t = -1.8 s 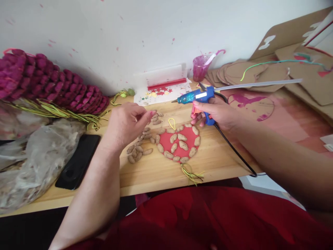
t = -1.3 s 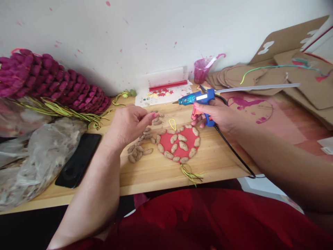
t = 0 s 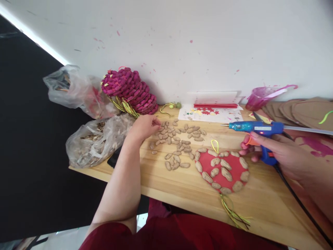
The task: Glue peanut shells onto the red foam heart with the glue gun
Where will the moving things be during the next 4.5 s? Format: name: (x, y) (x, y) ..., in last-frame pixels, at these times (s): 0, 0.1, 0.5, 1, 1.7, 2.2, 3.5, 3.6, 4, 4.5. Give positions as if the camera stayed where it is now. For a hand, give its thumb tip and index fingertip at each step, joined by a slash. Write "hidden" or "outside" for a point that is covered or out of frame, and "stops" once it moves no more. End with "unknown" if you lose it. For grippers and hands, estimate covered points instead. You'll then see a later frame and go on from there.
left hand: (159, 127)/(160, 126) (160, 129)/(160, 127) (155, 126)/(161, 125) (159, 130)/(164, 127) (173, 123)/(177, 126) (163, 119)/(167, 117) (163, 124)/(167, 122) (166, 126)/(169, 124) (168, 123)/(171, 124) (173, 126)/(180, 125)

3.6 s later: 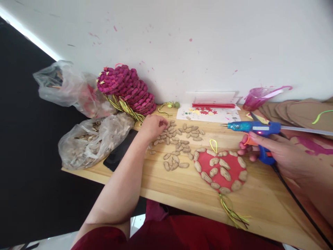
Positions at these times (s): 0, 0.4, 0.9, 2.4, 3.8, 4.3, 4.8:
left hand: (165, 126)/(168, 124) (167, 123)/(170, 124) (172, 126)/(179, 125) (153, 131)/(156, 130) (157, 122)/(157, 125) (165, 125)/(168, 121) (170, 138)/(173, 138)

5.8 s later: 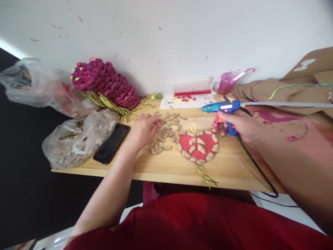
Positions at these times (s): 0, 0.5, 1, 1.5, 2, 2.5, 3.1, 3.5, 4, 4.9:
left hand: (158, 126)/(162, 122) (161, 126)/(168, 124) (173, 128)/(175, 128) (176, 127)/(178, 125) (186, 145)/(187, 147) (189, 146)/(189, 148) (175, 135)/(170, 141) (162, 130)/(164, 135) (195, 147)/(198, 148) (151, 152)/(154, 144)

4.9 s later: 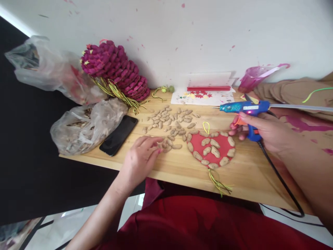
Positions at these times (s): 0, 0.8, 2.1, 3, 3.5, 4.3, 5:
slender peanut shell: hidden hidden hidden (158, 136) (187, 139) (215, 153) (215, 154)
left hand: (160, 149)/(164, 141) (153, 134)/(159, 132) (189, 145)/(191, 146) (156, 135)/(159, 136) (185, 137)/(188, 139) (215, 149)/(216, 151) (215, 150)/(218, 152)

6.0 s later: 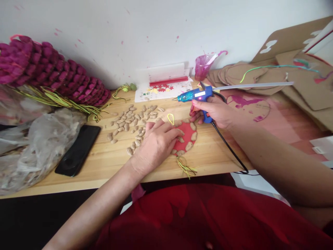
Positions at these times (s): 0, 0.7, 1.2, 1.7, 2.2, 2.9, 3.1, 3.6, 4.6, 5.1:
left hand: (177, 136)/(181, 137) (121, 136)/(122, 142) (123, 145)/(125, 146) (131, 152)/(137, 148) (121, 152)/(125, 149) (140, 153)/(140, 148) (135, 151)/(134, 149) (138, 153)/(138, 147) (133, 144)/(135, 141) (128, 148)/(132, 145)

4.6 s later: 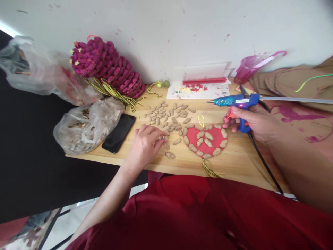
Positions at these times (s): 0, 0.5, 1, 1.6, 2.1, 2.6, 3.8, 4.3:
left hand: (164, 138)/(165, 136) (158, 140)/(162, 139) (161, 148)/(167, 144) (172, 149)/(171, 141) (170, 146)/(173, 142) (167, 145)/(173, 138) (198, 142)/(200, 144) (209, 149)/(210, 151)

